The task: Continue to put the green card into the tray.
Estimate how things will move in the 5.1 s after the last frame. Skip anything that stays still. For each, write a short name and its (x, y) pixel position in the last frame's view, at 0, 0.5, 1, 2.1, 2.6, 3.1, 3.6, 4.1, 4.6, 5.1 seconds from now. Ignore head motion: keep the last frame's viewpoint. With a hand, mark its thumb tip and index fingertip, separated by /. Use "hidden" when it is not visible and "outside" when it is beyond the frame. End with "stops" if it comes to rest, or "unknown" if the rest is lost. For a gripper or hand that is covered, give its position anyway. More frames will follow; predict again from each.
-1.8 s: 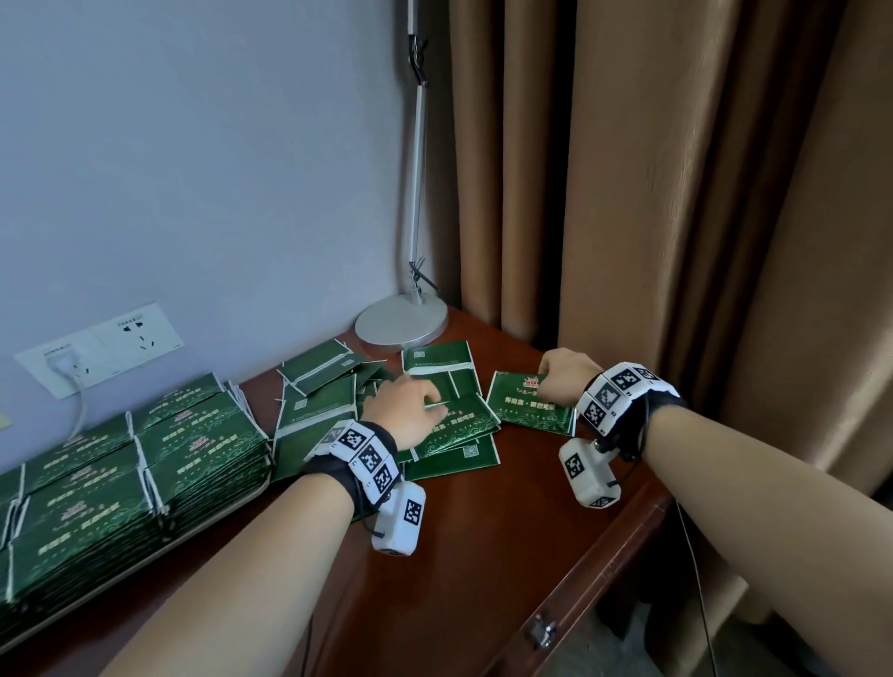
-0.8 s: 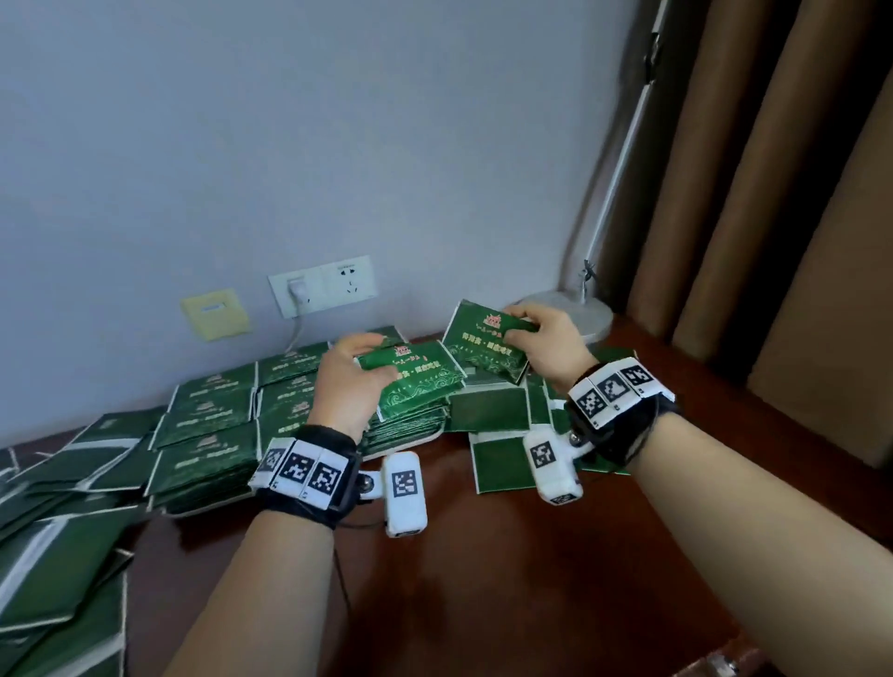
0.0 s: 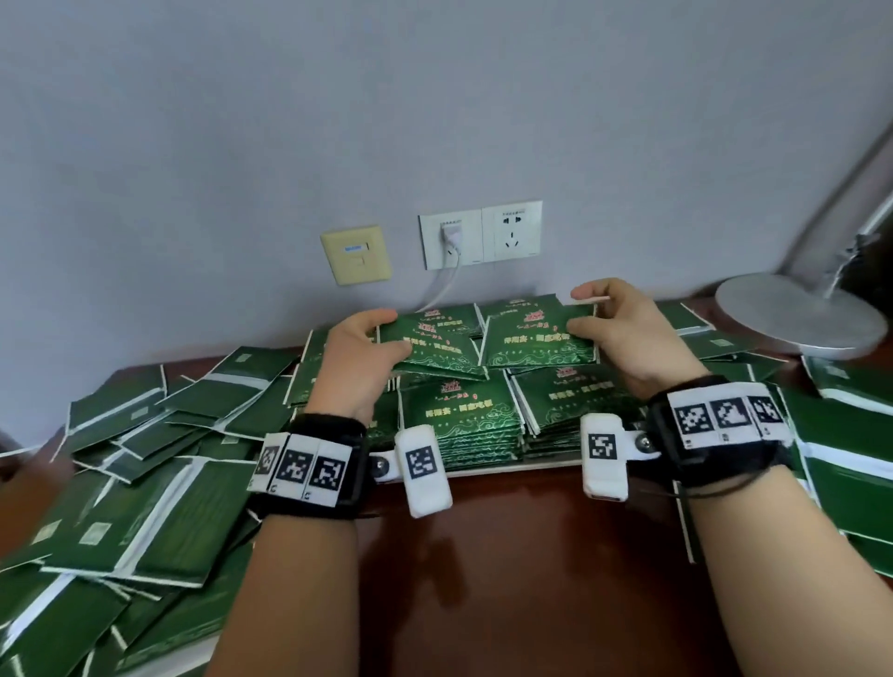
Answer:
green card: (430, 346) (457, 355) (442, 356) stops
green card: hidden hidden hidden hidden hidden (755, 441) (747, 437) (743, 439) (752, 446) (734, 416)
green card: hidden hidden hidden (732, 431) (769, 430) (881, 469) (867, 474) outside outside (887, 473)
left hand: (411, 345)/(400, 309) (440, 348)/(447, 341) (471, 343)/(477, 333) (738, 416)/(742, 407) (754, 396)/(752, 327) (775, 461)/(761, 422) (762, 459)/(752, 407) (742, 438)/(756, 411) (731, 429)/(762, 427) (710, 389)/(761, 389)
right hand: (567, 327)/(568, 301) (580, 334)/(568, 306) (598, 319)/(589, 292) (748, 386)/(738, 365) (812, 406)/(795, 388) outside (859, 452)/(825, 396) (890, 479)/outside outside/(874, 493) (871, 437)/(846, 418)

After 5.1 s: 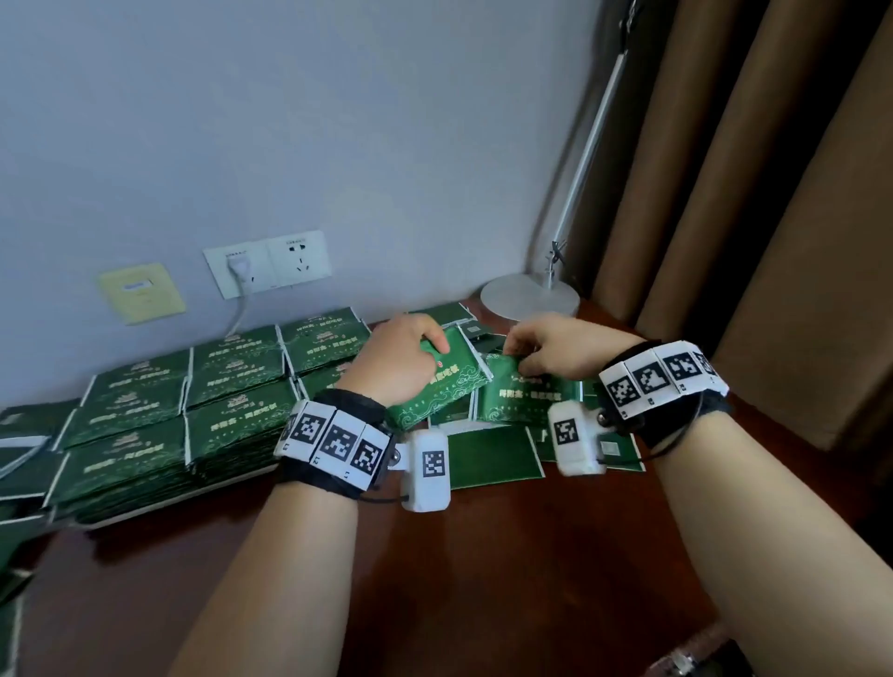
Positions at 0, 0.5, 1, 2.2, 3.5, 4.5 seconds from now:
green card: (440, 374) (117, 403) (136, 448) (121, 459) stops
green card: (519, 391) (259, 365) (230, 414) (224, 418) stops
left hand: (417, 357)/(448, 351) (69, 388)/(124, 376) (91, 443)/(134, 442) outside outside outside
right hand: (520, 371)/(505, 362) (271, 340)/(251, 339) (223, 394)/(208, 390) outside outside outside

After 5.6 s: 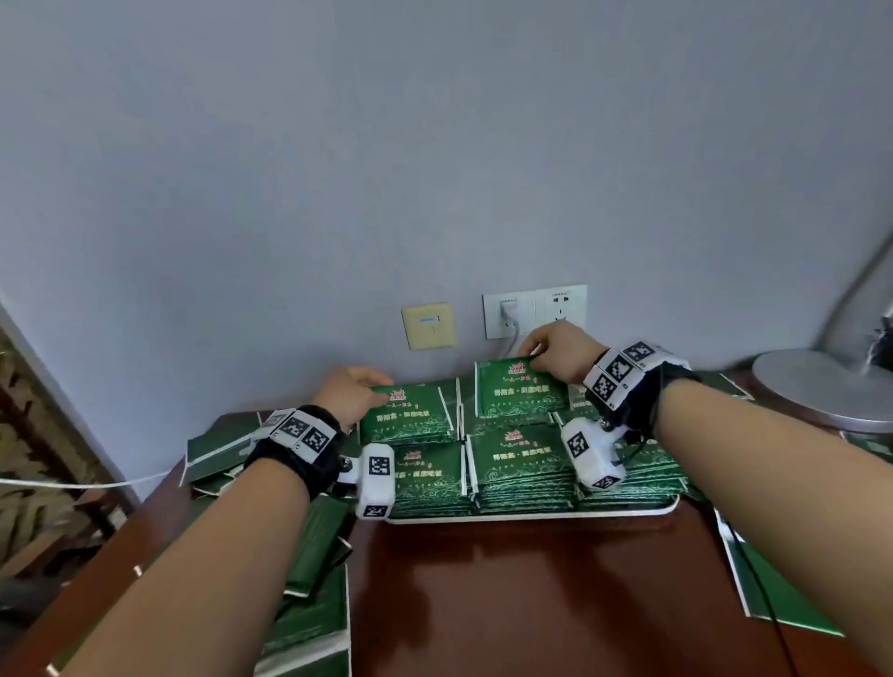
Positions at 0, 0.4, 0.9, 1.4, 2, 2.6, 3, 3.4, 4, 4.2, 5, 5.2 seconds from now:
green card: (519, 388) (504, 406) (502, 412) stops
green card: hidden hidden hidden hidden (142, 654) (161, 668) outside (75, 673) outside outside (229, 494) (315, 429)
green card: hidden hidden hidden hidden (246, 560) (240, 570) (241, 576) (238, 596) (207, 649) (225, 635) (367, 445) (439, 397)
left hand: (384, 405)/(391, 389) (394, 410)/(404, 399) (398, 407)/(404, 397) (317, 465)/(326, 449) (97, 633)/(105, 602) (127, 640)/(108, 606) (120, 661)/(101, 630) (59, 644)/(47, 625) outside/(90, 661) outside (183, 494)/(213, 471) (272, 426)/(292, 403)
right hand: (539, 370)/(521, 365) (515, 387)/(501, 384) (512, 387)/(496, 382) (419, 445)/(412, 427) (250, 555)/(251, 515) (240, 577)/(254, 537) (246, 549)/(214, 532) (233, 594)/(226, 519) (181, 664)/(206, 623) (217, 654)/(228, 581) (385, 427)/(367, 409) (468, 375)/(433, 364)

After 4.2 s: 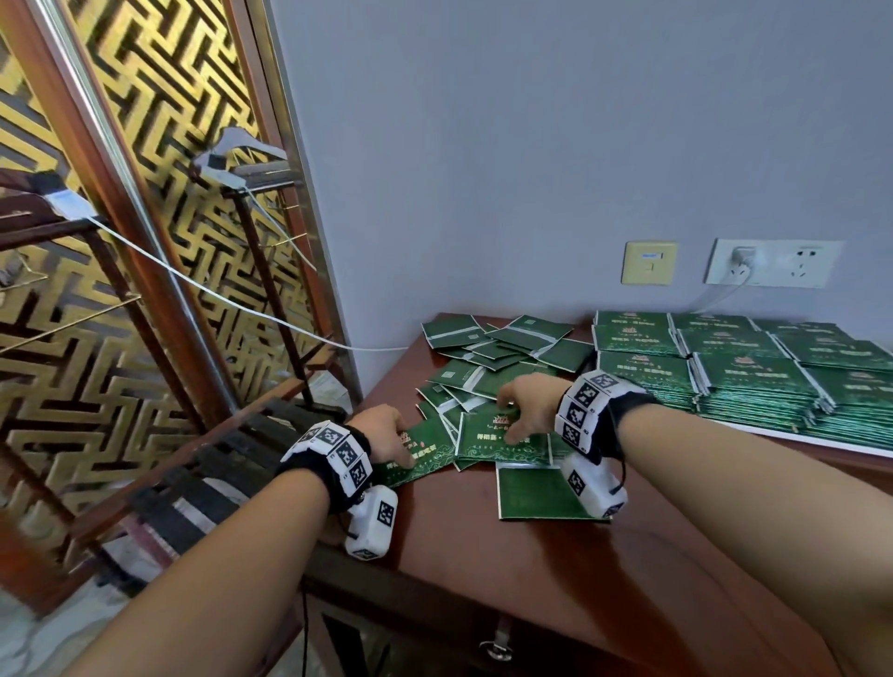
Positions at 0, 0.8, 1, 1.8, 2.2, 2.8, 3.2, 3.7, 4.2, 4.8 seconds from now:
green card: (423, 449) (518, 341) (576, 313) (626, 307) (636, 313) (630, 317) stops
green card: (500, 436) (628, 329) (691, 307) (719, 307) (714, 316) stops
green card: hidden hidden hidden hidden hidden hidden hidden (488, 376) (471, 372) (492, 412)
left hand: (415, 464)/(401, 439) (488, 333)/(507, 323) (544, 304)/(561, 290) (602, 294)/(622, 295) (608, 304)/(632, 308) (610, 289)/(628, 290) (528, 343)/(539, 337) (444, 386)/(453, 377) (442, 382)/(446, 370) (448, 392)/(461, 385)
right hand: (505, 441)/(500, 404) (653, 315)/(632, 302) (733, 289)/(692, 277) (754, 279)/(724, 285) (745, 289)/(715, 296) (722, 287)/(705, 281) (615, 343)/(601, 325) (525, 395)/(520, 371) (504, 396)/(498, 380) (547, 376)/(523, 385)

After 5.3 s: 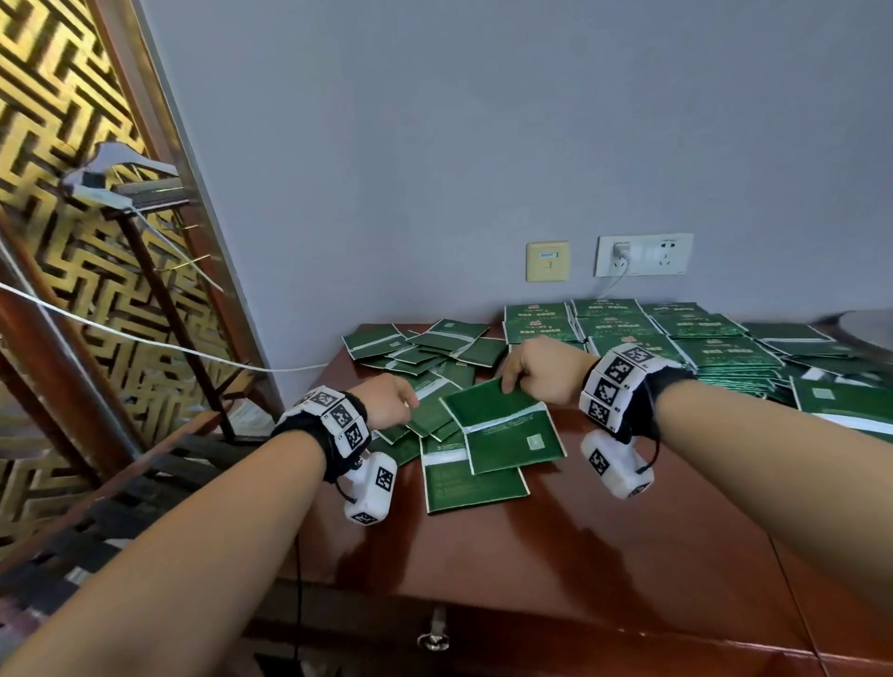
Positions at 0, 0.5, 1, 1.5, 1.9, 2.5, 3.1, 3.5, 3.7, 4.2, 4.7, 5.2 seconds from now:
green card: (502, 426) (516, 451) (513, 453) (521, 454) (539, 449) (570, 415) (729, 315) (710, 292) (690, 291) (676, 304) stops
green card: (433, 406) (447, 403) (448, 412) (421, 415) (426, 416) (456, 383) (597, 302) (582, 291) (550, 288) (532, 300) (539, 310) (539, 310)
left hand: (406, 416)/(417, 407) (440, 443)/(433, 408) (421, 404)/(421, 411) (395, 408)/(390, 411) (431, 427)/(406, 407) (447, 376)/(441, 355) (590, 296)/(575, 289) (575, 293)/(571, 291) (544, 293)/(543, 294) (525, 303)/(524, 304) (529, 306)/(522, 309) (535, 297)/(527, 302)
right hand: (533, 380)/(504, 394) (521, 424)/(513, 417) (512, 457)/(506, 427) (522, 458)/(515, 423) (540, 444)/(536, 427) (575, 410)/(560, 390) (727, 313)/(729, 288) (733, 283)/(718, 272) (709, 281)/(698, 274) (694, 291)/(680, 288) (688, 300)/(674, 290) (677, 284)/(668, 274)

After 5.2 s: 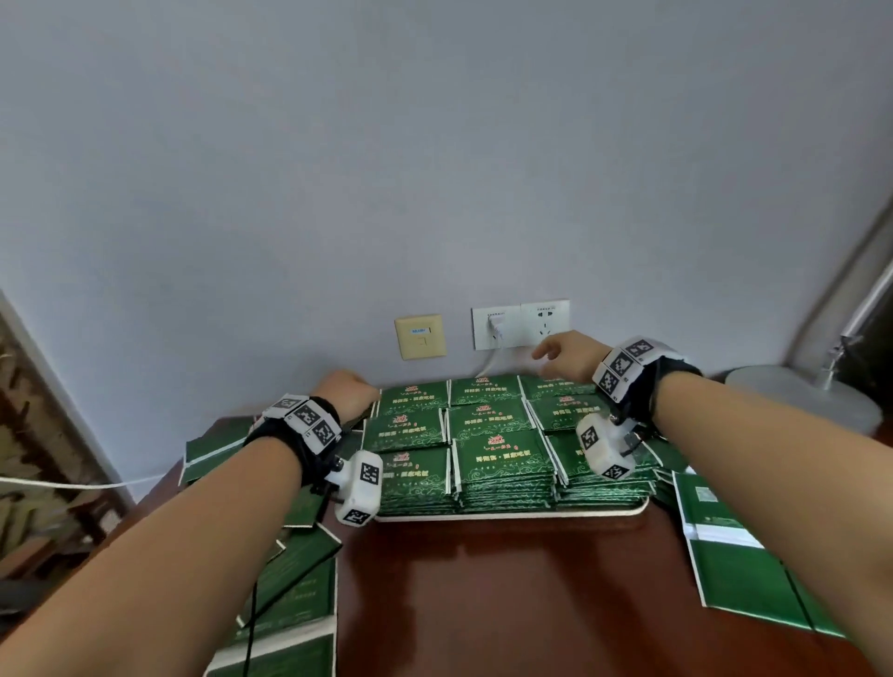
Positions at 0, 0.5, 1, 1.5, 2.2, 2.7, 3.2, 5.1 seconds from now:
green card: hidden hidden hidden hidden (199, 484) (175, 572) (180, 642) (401, 441)
green card: hidden hidden hidden hidden (248, 463) (267, 546) (345, 620) (583, 432)
left hand: (382, 400)/(375, 404) (210, 514)/(217, 499) (163, 526)/(154, 522) (177, 493)/(202, 479) (174, 494)/(182, 471) (138, 575)/(132, 574) (138, 650)/(125, 646) (384, 437)/(375, 432)
right hand: (542, 373)/(535, 358) (365, 484)/(359, 459) (264, 495)/(258, 470) (247, 474)/(264, 457) (277, 456)/(258, 463) (299, 528)/(253, 550) (355, 590)/(333, 537) (598, 412)/(603, 421)

